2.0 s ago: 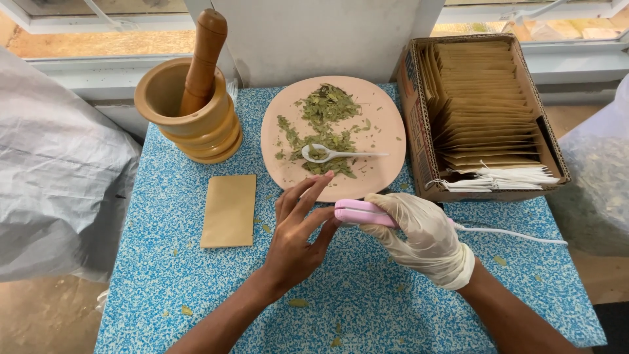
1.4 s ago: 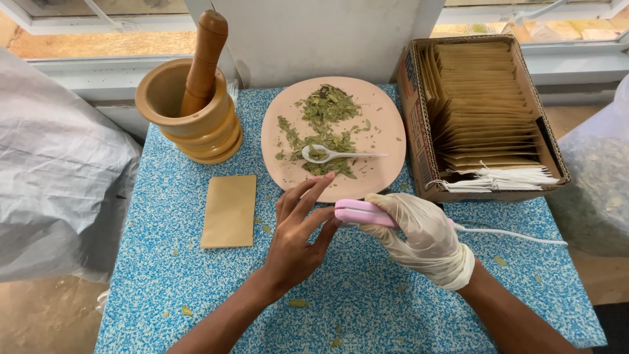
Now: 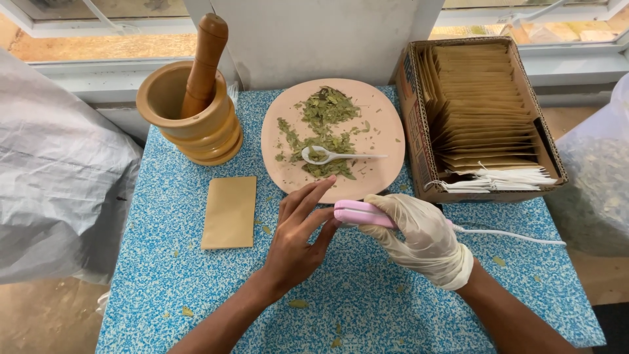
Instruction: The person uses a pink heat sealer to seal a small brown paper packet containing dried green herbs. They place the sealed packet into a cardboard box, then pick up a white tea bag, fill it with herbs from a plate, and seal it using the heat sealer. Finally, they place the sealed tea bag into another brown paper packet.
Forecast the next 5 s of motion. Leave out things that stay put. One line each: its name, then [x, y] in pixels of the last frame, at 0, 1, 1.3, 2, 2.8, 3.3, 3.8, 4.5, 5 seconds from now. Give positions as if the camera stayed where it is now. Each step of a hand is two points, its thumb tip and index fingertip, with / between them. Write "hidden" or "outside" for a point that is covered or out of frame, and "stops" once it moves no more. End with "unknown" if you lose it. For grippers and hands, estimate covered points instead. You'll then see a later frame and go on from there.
left hand: [340, 217]/[344, 212] [340, 217]/[344, 212] [340, 217]/[344, 212] [340, 217]/[343, 212] [339, 217]/[343, 212] [339, 217]/[343, 212] [340, 218]/[343, 212] [337, 220]/[337, 201] [338, 221]/[341, 210]

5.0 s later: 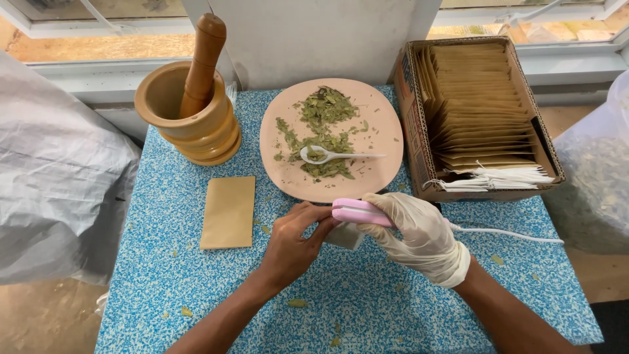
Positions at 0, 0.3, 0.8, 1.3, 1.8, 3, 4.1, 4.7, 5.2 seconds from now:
pink heat sealer: [390, 215] [390, 215] [390, 216] [389, 216] [389, 217] [389, 218] [389, 218] [389, 218] [452, 216]
white tea bag: [344, 234] [345, 225] [345, 227] [345, 228] [344, 230] [344, 229] [344, 230] [343, 229] [341, 209]
right hand: [363, 222]/[370, 198] [360, 223]/[366, 198] [361, 223]/[368, 196] [360, 222]/[366, 196] [361, 223]/[367, 197] [361, 223]/[367, 200] [360, 225]/[365, 199] [359, 226]/[364, 201] [411, 229]/[409, 173]

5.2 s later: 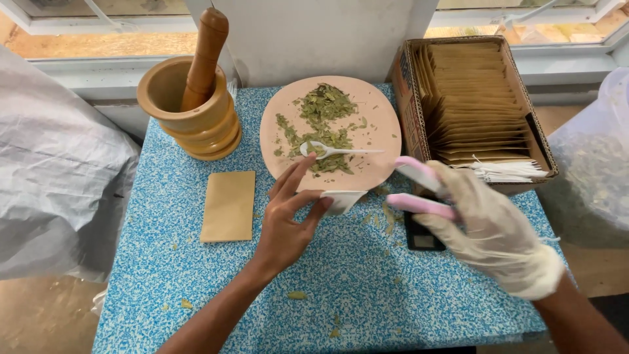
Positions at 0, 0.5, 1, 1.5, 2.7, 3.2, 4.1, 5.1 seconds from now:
pink heat sealer: [450, 200] [509, 248] [500, 240] stops
white tea bag: [340, 201] [339, 203] [339, 199] [353, 197] [344, 183] [339, 175] [337, 194] [338, 193]
left hand: [329, 203]/[330, 196] [330, 205]/[329, 197] [330, 204]/[329, 194] [343, 199]/[344, 191] [334, 186]/[334, 179] [329, 174]/[330, 176] [329, 188]/[328, 165] [336, 196]/[339, 191]
right hand: [410, 218]/[408, 163] [483, 255]/[469, 219] [467, 244]/[499, 203] [482, 239]/[502, 209] [405, 218]/[426, 187] [341, 176]/[343, 165] [343, 187]/[345, 183] [344, 186]/[343, 184]

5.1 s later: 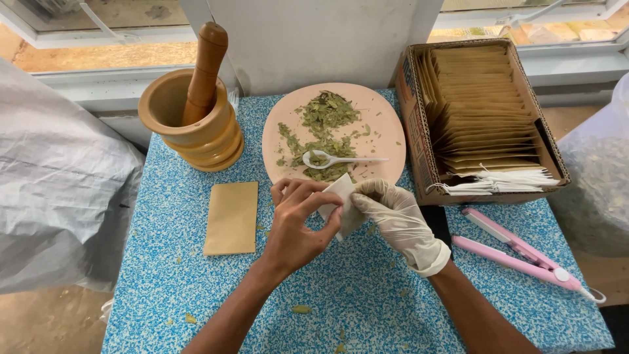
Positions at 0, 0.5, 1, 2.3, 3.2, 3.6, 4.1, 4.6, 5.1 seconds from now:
white tea bag: [342, 205] [339, 201] [290, 174] [232, 172] [229, 168] [302, 202] [300, 210] [293, 210] [276, 196]
brown paper packet: [231, 217] [231, 217] [231, 217] [231, 217] [293, 212] [320, 257] [333, 243] [325, 229] [314, 218]
left hand: [339, 209]/[342, 204] [338, 208]/[339, 204] [295, 184]/[295, 186] [237, 175]/[237, 175] [239, 178]/[238, 181] [315, 221]/[308, 212] [312, 218]/[308, 217] [309, 214]/[300, 217] [291, 199]/[288, 206]
right hand: [348, 196]/[347, 195] [342, 195]/[343, 190] [339, 206]/[343, 183] [247, 178]/[252, 160] [314, 173]/[320, 176] [330, 211]/[333, 208] [337, 200]/[339, 200] [325, 221]/[327, 209] [326, 224]/[335, 225]

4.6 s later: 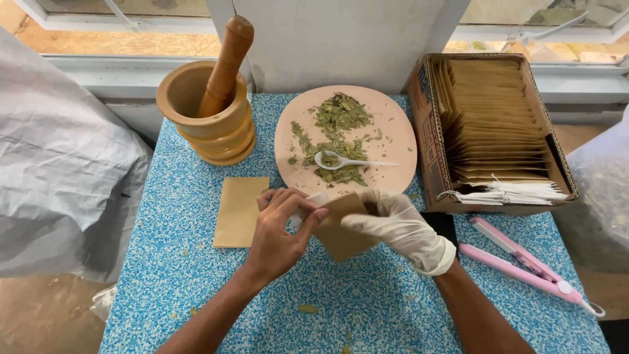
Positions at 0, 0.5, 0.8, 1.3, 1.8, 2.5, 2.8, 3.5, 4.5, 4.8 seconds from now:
white tea bag: [310, 206] [294, 191] [309, 207] [314, 212] [317, 212] [316, 216] [318, 216] [327, 229] [281, 174] [293, 159]
brown paper packet: [345, 226] [336, 215] [350, 234] [348, 235] [349, 241] [347, 243] [347, 243] [352, 256] [335, 148] [336, 162]
left hand: [326, 211]/[316, 213] [309, 195]/[304, 203] [327, 216]/[320, 219] [330, 221]/[325, 222] [331, 221]/[328, 221] [332, 221]/[325, 223] [334, 224]/[327, 226] [345, 241]/[337, 238] [292, 185]/[285, 180] [312, 184]/[300, 168]
right hand: [339, 219]/[341, 208] [341, 222]/[350, 224] [357, 221]/[355, 211] [346, 217]/[348, 212] [341, 224]/[345, 223] [337, 223]/[339, 221] [346, 202]/[344, 200] [340, 217]/[346, 221] [370, 153]/[369, 156] [363, 181]/[362, 173]

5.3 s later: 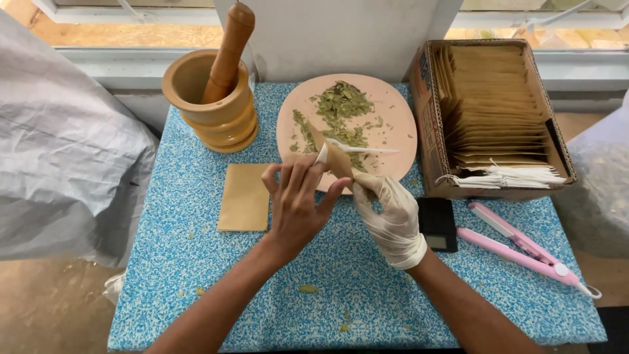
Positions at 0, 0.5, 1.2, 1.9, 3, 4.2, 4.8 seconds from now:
white tea bag: [320, 159] [324, 181] [325, 194] [318, 191] [328, 182] [282, 162] [291, 166]
brown paper packet: [332, 154] [335, 157] [322, 151] [315, 152] [334, 154] [340, 166] [343, 165]
left hand: [351, 180]/[329, 166] [350, 187]/[333, 180] [342, 184]/[339, 187] [330, 179]/[330, 185] [333, 185]/[335, 189] [298, 152]/[301, 164] [306, 156]/[305, 165]
right hand: [354, 181]/[352, 174] [354, 180]/[352, 180] [346, 176]/[350, 167] [340, 193]/[333, 171] [344, 184]/[339, 173] [364, 167]/[372, 162] [367, 168]/[372, 162]

